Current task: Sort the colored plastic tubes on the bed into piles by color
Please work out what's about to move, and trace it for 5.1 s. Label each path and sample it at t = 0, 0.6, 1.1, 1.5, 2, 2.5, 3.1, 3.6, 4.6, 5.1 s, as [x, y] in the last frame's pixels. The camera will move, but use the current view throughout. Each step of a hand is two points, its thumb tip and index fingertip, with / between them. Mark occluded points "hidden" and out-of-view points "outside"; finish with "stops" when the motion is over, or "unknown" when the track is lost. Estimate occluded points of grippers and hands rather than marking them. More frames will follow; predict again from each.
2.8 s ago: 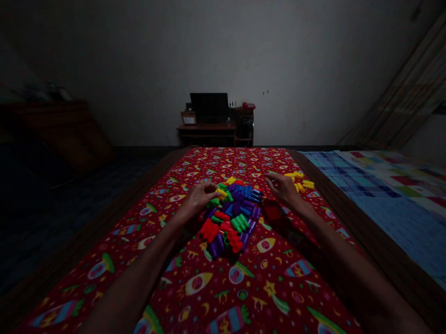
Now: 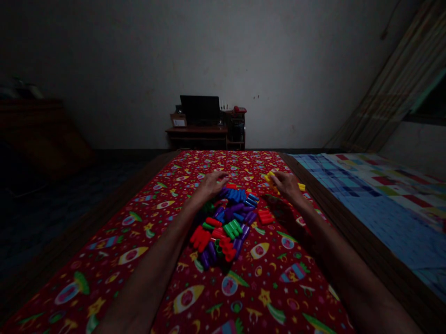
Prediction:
red tube block: hidden hidden [242, 201] [242, 201] [242, 201] [233, 208] [254, 183] stops
red tube block: [266, 216] [266, 216] [261, 221] [261, 223] hidden hidden [261, 222] [262, 197] hidden hidden
pile of mixed tube blocks: [224, 224] [224, 224] [227, 225] [220, 216] [216, 214] stops
left hand: [228, 180]/[230, 178] [234, 193]/[237, 185] [237, 199]/[239, 190] [246, 253]/[254, 237] [220, 214]/[224, 203] [198, 197]/[204, 193] [198, 200]/[203, 195] stops
right hand: [271, 177]/[269, 179] [255, 189]/[253, 186] [249, 186]/[241, 183] [251, 190]/[245, 197] [238, 212]/[236, 209] [234, 211]/[232, 205] [260, 198]/[261, 202] [265, 199]/[262, 197] [276, 184]/[274, 182] [286, 184]/[294, 176]

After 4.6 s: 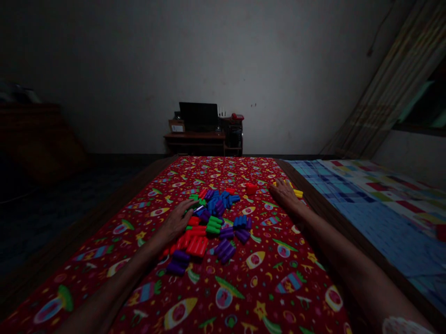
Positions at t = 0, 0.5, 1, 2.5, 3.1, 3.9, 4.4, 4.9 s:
red tube block: hidden hidden hidden hidden hidden [198, 225] [230, 193] hidden
red tube block: hidden hidden hidden hidden hidden hidden [200, 214] [221, 203]
left hand: [193, 210]/[199, 203] [193, 210]/[199, 203] [192, 210]/[198, 203] [193, 210]/[200, 203] [193, 210]/[200, 203] [193, 210]/[193, 211] [194, 219]/[196, 220] [201, 213]/[202, 211]
right hand: [273, 191]/[271, 189] [283, 191]/[290, 182] [274, 193]/[280, 181] [238, 191]/[234, 185] [231, 191]/[225, 192] [202, 230]/[203, 219] [231, 196]/[232, 196] [225, 205]/[220, 201]

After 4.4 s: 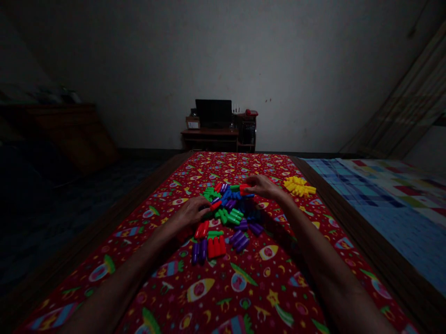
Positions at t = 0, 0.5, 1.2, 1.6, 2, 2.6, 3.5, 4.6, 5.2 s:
red tube block: [215, 206] [235, 196] hidden hidden hidden hidden hidden hidden hidden
red tube block: [202, 230] [202, 230] [214, 221] [222, 191] [265, 188] hidden hidden hidden hidden
red tube block: hidden hidden hidden [217, 222] [219, 221] [237, 181] hidden hidden hidden
red tube block: hidden hidden hidden [183, 232] [183, 232] [183, 232] [211, 199] [266, 183] hidden
red tube block: [218, 186] [218, 186] [218, 186] [218, 186] [218, 186] [218, 186] [218, 186] [226, 176] [265, 183]
left hand: [210, 209]/[211, 211] [217, 205]/[217, 203] [209, 220]/[201, 228] [214, 202]/[215, 203] [215, 222]/[216, 221] [208, 199]/[208, 197] [210, 193]/[206, 194] [228, 178]/[227, 177] [224, 208]/[226, 206]
right hand: [245, 190]/[246, 191] [239, 199]/[235, 195] [239, 186]/[235, 187] [226, 196]/[231, 200] [269, 182]/[273, 189] [243, 186]/[243, 190] [215, 202]/[215, 202] [264, 173]/[264, 180] [262, 181]/[261, 180]

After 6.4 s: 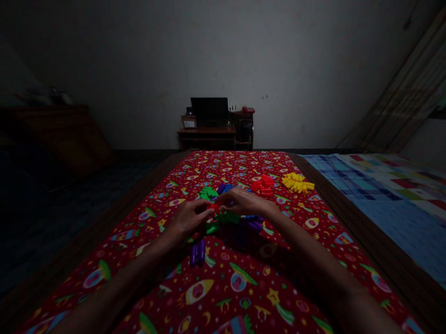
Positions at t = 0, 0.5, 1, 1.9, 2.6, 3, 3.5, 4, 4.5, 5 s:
red three-tube block: [215, 205] [263, 188] hidden hidden hidden hidden hidden hidden hidden hidden
purple tube block: hidden hidden hidden hidden hidden hidden [242, 218] [313, 207] [319, 216] hidden
purple tube block: hidden hidden hidden hidden hidden hidden hidden hidden [239, 233] [308, 210]
pile of mixed tube blocks: [226, 212] [226, 212] [226, 212] [219, 212] [206, 234] [207, 245] [215, 237] stops
left hand: [215, 210]/[214, 210] [195, 199]/[199, 197] [190, 201]/[195, 198] [217, 180]/[221, 181] [239, 260]/[250, 234] [198, 218]/[204, 207] [200, 208]/[205, 206] [222, 218]/[222, 215] [244, 227]/[243, 227] [233, 236]/[237, 230]
right hand: [223, 209]/[218, 211] [264, 176]/[257, 172] [257, 177]/[250, 173] [233, 189]/[231, 192] [242, 235]/[238, 215] [244, 219]/[239, 213] [240, 220]/[236, 210] [306, 207]/[307, 199] [248, 235]/[239, 221] [308, 206]/[304, 201]

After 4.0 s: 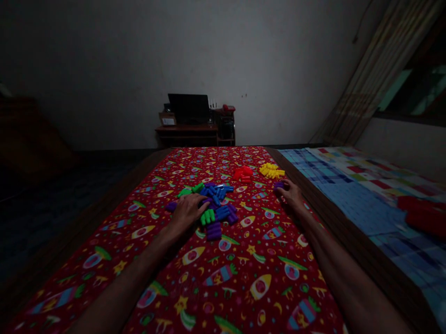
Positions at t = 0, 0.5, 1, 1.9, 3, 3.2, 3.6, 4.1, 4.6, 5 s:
purple tube block: hidden [223, 210] [279, 191] hidden hidden hidden hidden hidden hidden hidden
purple tube block: [231, 215] [231, 215] [231, 215] [265, 191] [281, 189] [281, 189] hidden hidden hidden hidden
purple tube block: [214, 231] [214, 231] [214, 231] hidden [226, 217] [224, 213] [264, 185] hidden hidden hidden
purple tube block: hidden hidden hidden hidden hidden hidden hidden [257, 194] [282, 189] [283, 191]
purple tube block: hidden hidden hidden hidden hidden hidden hidden [225, 205] [230, 210] [233, 210]
left hand: [208, 202]/[208, 201] [227, 204]/[226, 207] [218, 216]/[222, 211] [217, 228]/[220, 230] [225, 214]/[229, 209] [224, 213]/[230, 208] [228, 208]/[229, 209] [225, 202]/[224, 211] [230, 207]/[226, 220] [233, 209]/[229, 217]
right hand: [277, 189]/[278, 183] [230, 210]/[223, 201] [278, 188]/[276, 185] [268, 187]/[261, 181] [293, 189]/[290, 183] [293, 190]/[290, 186] [268, 188]/[262, 190] [258, 191]/[253, 191] [290, 183]/[287, 182] [234, 213]/[229, 211]

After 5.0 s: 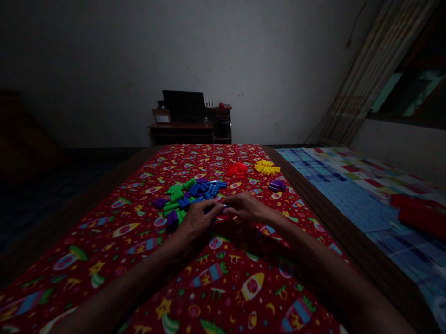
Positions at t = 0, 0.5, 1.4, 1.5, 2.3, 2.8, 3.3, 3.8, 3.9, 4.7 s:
purple tube block: [224, 206] [279, 184] hidden hidden hidden hidden hidden hidden hidden hidden
purple tube block: hidden [216, 211] [250, 180] [266, 176] hidden hidden hidden hidden hidden hidden
purple tube block: [172, 220] [172, 220] [172, 220] [175, 220] [198, 219] [235, 193] [266, 169] [285, 185] hidden hidden
purple tube block: hidden hidden hidden hidden hidden [170, 222] [177, 208] [190, 200] [194, 201] [267, 168]
left hand: [224, 204]/[221, 214] [217, 211]/[221, 197] [219, 202]/[219, 196] [214, 198]/[217, 197] [188, 210]/[194, 200] [178, 204]/[183, 199] [181, 221]/[179, 221] [198, 202]/[195, 201] [201, 201]/[199, 202] [213, 202]/[212, 193]
right hand: [225, 208]/[221, 207] [282, 177]/[282, 182] [254, 180]/[249, 179] [269, 173]/[265, 172] [217, 216]/[214, 219] [210, 214]/[207, 214] [268, 171]/[264, 171] [285, 180]/[285, 182] [285, 177]/[287, 181] [264, 173]/[263, 170]

